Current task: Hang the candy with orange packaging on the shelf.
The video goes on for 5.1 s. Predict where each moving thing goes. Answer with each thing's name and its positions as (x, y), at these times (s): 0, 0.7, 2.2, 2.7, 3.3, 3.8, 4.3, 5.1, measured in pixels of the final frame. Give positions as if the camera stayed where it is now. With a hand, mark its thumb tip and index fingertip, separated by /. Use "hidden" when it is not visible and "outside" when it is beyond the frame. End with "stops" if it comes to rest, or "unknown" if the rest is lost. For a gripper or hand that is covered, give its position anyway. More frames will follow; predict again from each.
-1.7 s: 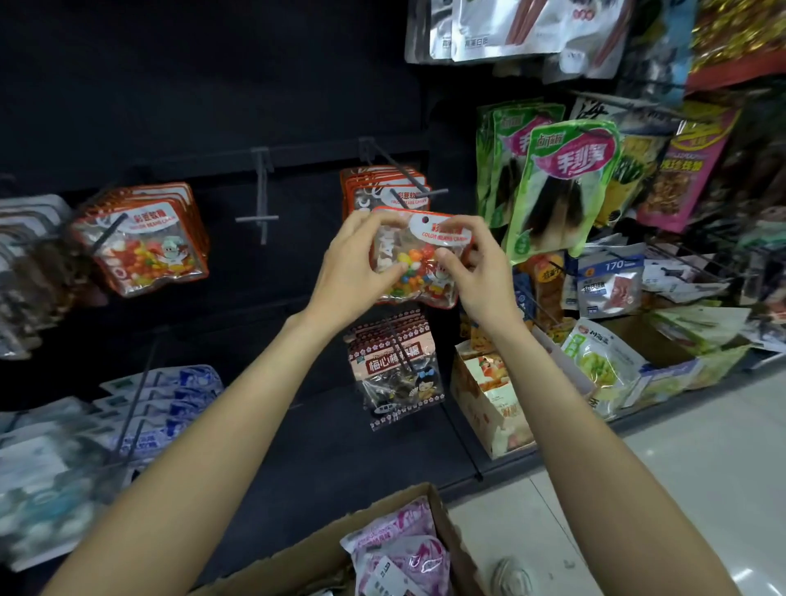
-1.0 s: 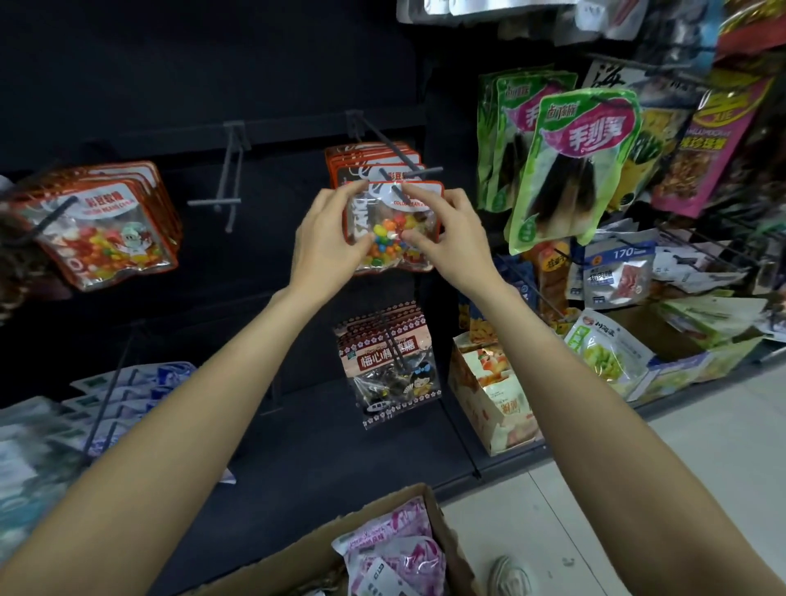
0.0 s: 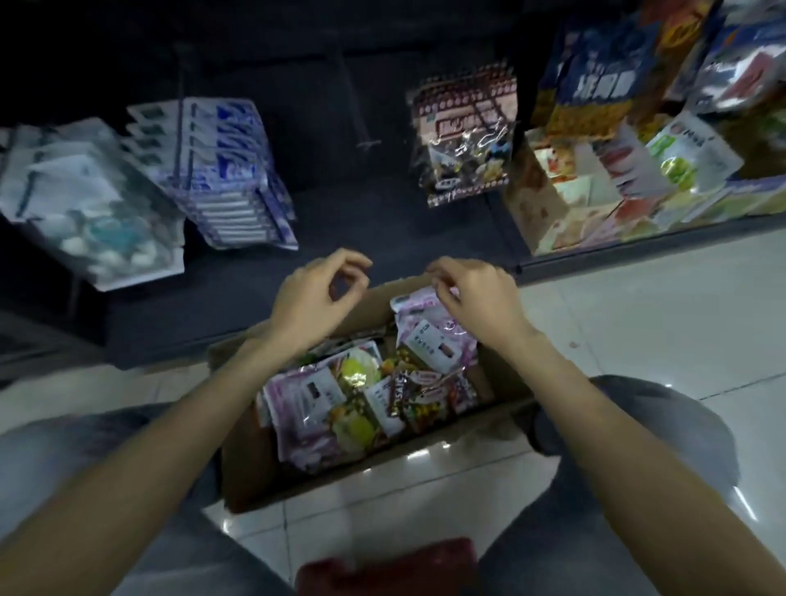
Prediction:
orange packet of square fruit chews: hidden hidden hidden (378, 353) (305, 224) (162, 23) outside outside
orange jelly bean packet: (430, 397) (413, 399) (351, 367) (312, 353) (193, 275) outside outside outside
orange jelly bean packet: hidden hidden (334, 342) (299, 328) (185, 195) outside hidden hidden
left hand: (365, 279)/(369, 265) (307, 338)/(308, 306) (341, 365)/(333, 354) (306, 349)/(292, 337) (232, 246)/(201, 216) outside outside outside
right hand: (436, 281)/(434, 270) (424, 399)/(413, 368) (379, 376)/(368, 354) (386, 331)/(385, 335) (363, 221)/(373, 212) (182, 23)/outside outside outside

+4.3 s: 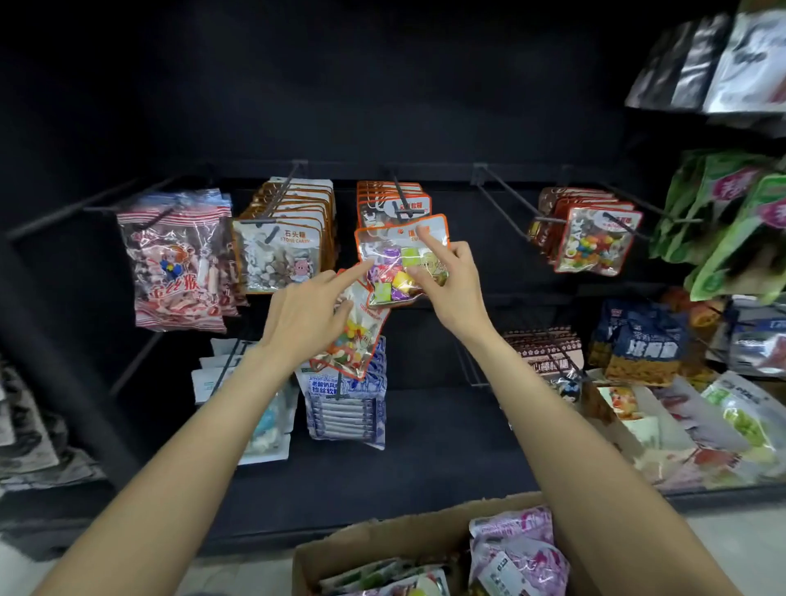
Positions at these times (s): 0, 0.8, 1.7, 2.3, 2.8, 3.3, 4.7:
orange packet of square fruit chews: (403, 261) (405, 260) (396, 231) stops
orange jelly bean packet: (350, 332) (350, 327) (385, 307) (554, 349) (629, 301) (654, 276) (594, 237)
orange jelly bean packet: hidden hidden hidden (495, 318) (576, 314) (615, 318) (570, 292)
left hand: (352, 295)/(371, 249) (347, 291)/(368, 245) (377, 282)/(367, 236) (466, 315)/(449, 261) (593, 296)/(562, 285) (615, 298)/(623, 242) (580, 265)/(577, 214)
right hand: (412, 262)/(423, 223) (417, 258)/(429, 220) (425, 281)/(442, 255) (571, 348)/(595, 297) (641, 301)/(656, 260) (645, 275)/(670, 240) (596, 247)/(617, 223)

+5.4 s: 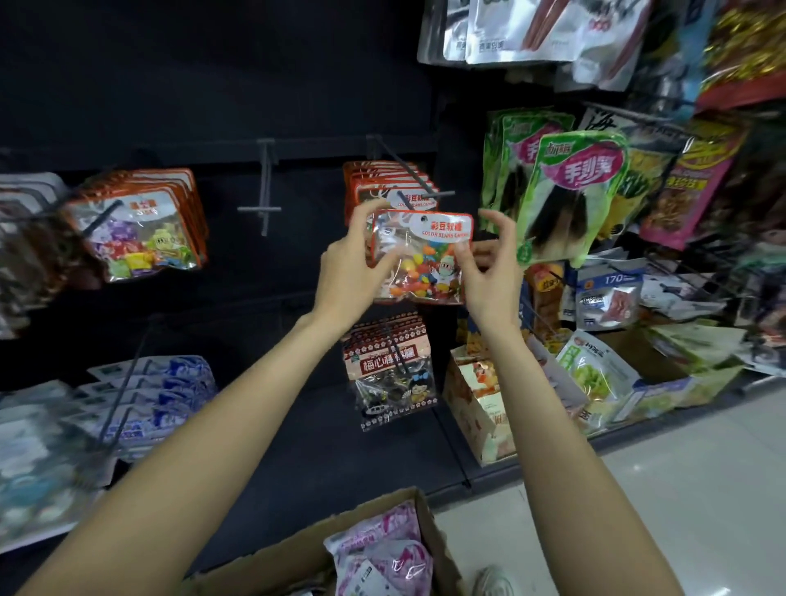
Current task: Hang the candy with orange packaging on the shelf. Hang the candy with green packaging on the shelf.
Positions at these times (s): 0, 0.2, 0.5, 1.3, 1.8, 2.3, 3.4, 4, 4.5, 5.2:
orange jelly bean packet: (420, 257) (418, 250) (419, 257) (393, 216) (404, 219) stops
green and white gummy pouch: hidden hidden hidden hidden hidden hidden hidden outside (94, 593) (51, 520)
green and white gummy pouch: outside outside outside outside outside outside outside outside outside (154, 527)
left hand: (405, 248)/(386, 204) (404, 245)/(388, 210) (406, 266)/(389, 221) (380, 253)/(367, 199) (269, 477)/(280, 462) outside outside outside/(136, 552) outside/(125, 582) (77, 514)/(77, 513)
right hand: (460, 242)/(476, 216) (446, 233)/(448, 207) (423, 252)/(446, 211) (393, 248)/(423, 196) (349, 469)/(343, 450) outside outside outside (217, 559)/(219, 548) (229, 558)/(233, 542)

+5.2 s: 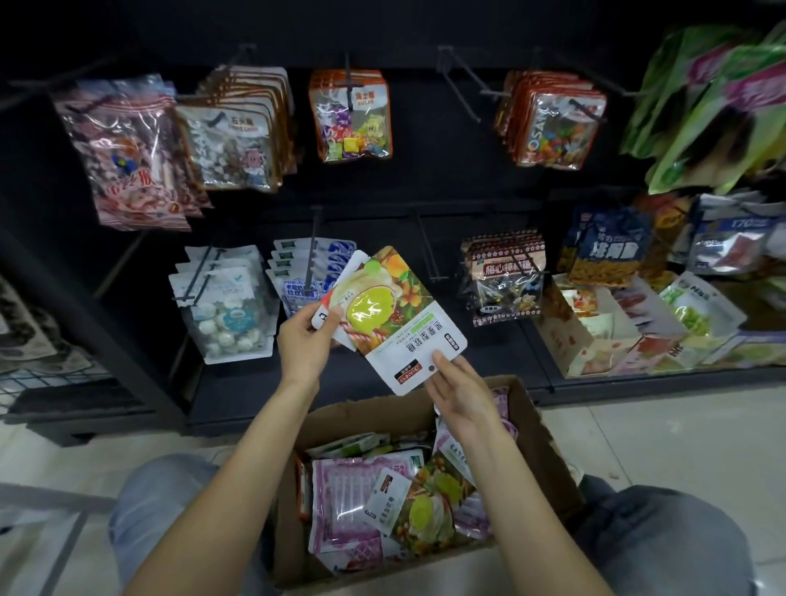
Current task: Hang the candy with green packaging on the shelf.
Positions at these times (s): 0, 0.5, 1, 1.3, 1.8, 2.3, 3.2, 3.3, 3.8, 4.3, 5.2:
green and white gummy pouch: (345, 296) (397, 212) (457, 158) (451, 162) (457, 114) (461, 92) (461, 92) hidden hidden hidden hidden
green and white gummy pouch: (393, 320) (473, 251) (487, 181) (486, 184) (478, 179) (466, 173) (464, 159) (459, 144) (456, 106) stops
left hand: (339, 306)/(342, 304) (387, 188)/(388, 190) (459, 120)/(459, 127) (460, 118)/(456, 129) (436, 97)/(432, 77) (450, 120)/(448, 123) (438, 109)/(430, 111) (433, 98)/(426, 101) (446, 167)/(449, 137) (366, 397)/(372, 381) (349, 433)/(347, 417)
right hand: (430, 355)/(430, 348) (483, 202)/(475, 202) (507, 134)/(500, 139) (507, 134)/(503, 137) (487, 136)/(483, 141) (499, 124)/(508, 119) (484, 115)/(484, 106) (469, 129)/(471, 112) (460, 188)/(459, 162) (441, 417)/(433, 414) (439, 451)/(429, 453)

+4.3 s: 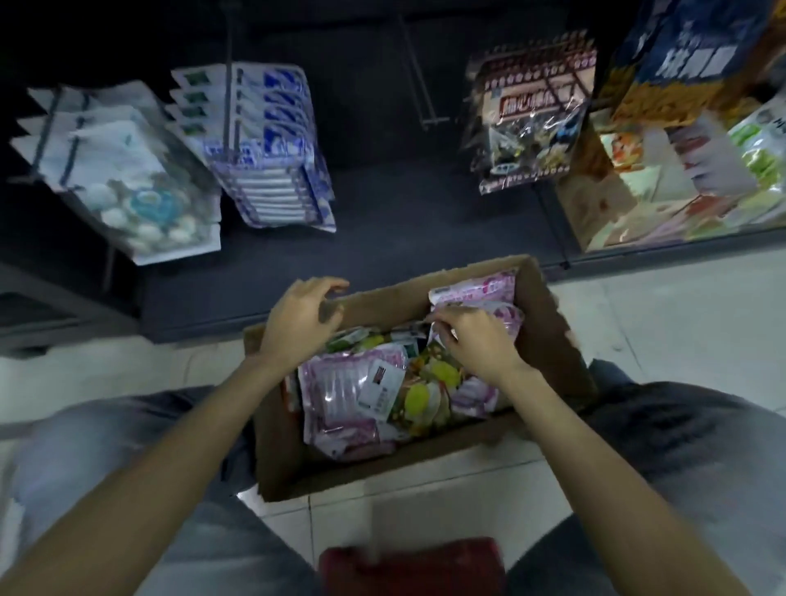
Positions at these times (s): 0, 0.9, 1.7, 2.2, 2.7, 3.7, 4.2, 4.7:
green and white gummy pouch: (442, 366) hidden (434, 376) (418, 380) (412, 329) outside outside outside
green and white gummy pouch: (405, 396) (405, 396) (397, 384) (386, 364) (373, 307) outside outside outside
green and white gummy pouch: hidden (379, 337) (379, 337) (388, 333) (411, 266) hidden hidden outside
left hand: (339, 306)/(346, 285) (327, 342)/(323, 323) (375, 374)/(370, 365) (373, 337)/(376, 334) (391, 287)/(388, 270) outside outside outside
right hand: (438, 323)/(427, 318) (434, 348)/(423, 348) (448, 367)/(443, 342) (433, 360)/(430, 354) (420, 283)/(430, 276) outside outside outside

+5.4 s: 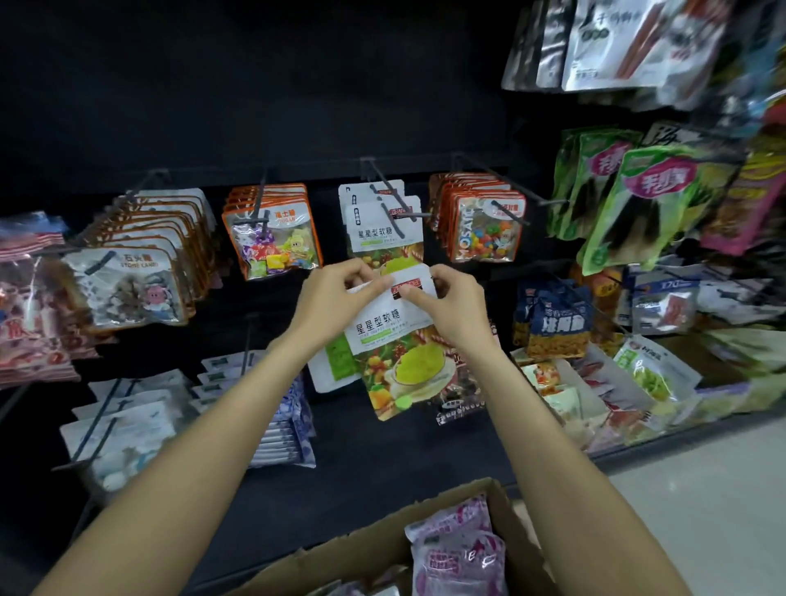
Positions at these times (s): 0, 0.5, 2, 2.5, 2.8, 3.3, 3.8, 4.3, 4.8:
green and white gummy pouch: (399, 342) (409, 297) (386, 246) (382, 224) (382, 224) (382, 224) (382, 224) hidden hidden
green and white gummy pouch: (334, 359) (339, 304) (332, 278) (369, 332) (401, 324) (398, 283) (399, 278) (379, 240) (386, 246)
left hand: (392, 276)/(377, 293) (326, 267)/(322, 256) (319, 266)/(327, 258) (365, 303)/(374, 296) (390, 270)/(404, 276) (379, 230)/(383, 228) (378, 228)/(379, 231) (369, 213)/(361, 199) (381, 365)/(387, 353)
right hand: (399, 285)/(409, 281) (426, 251)/(429, 247) (392, 241)/(399, 202) (411, 289)/(401, 257) (414, 276)/(420, 274) (409, 234)/(410, 228) (410, 229)/(407, 225) (389, 246)/(390, 221) (408, 371)/(401, 355)

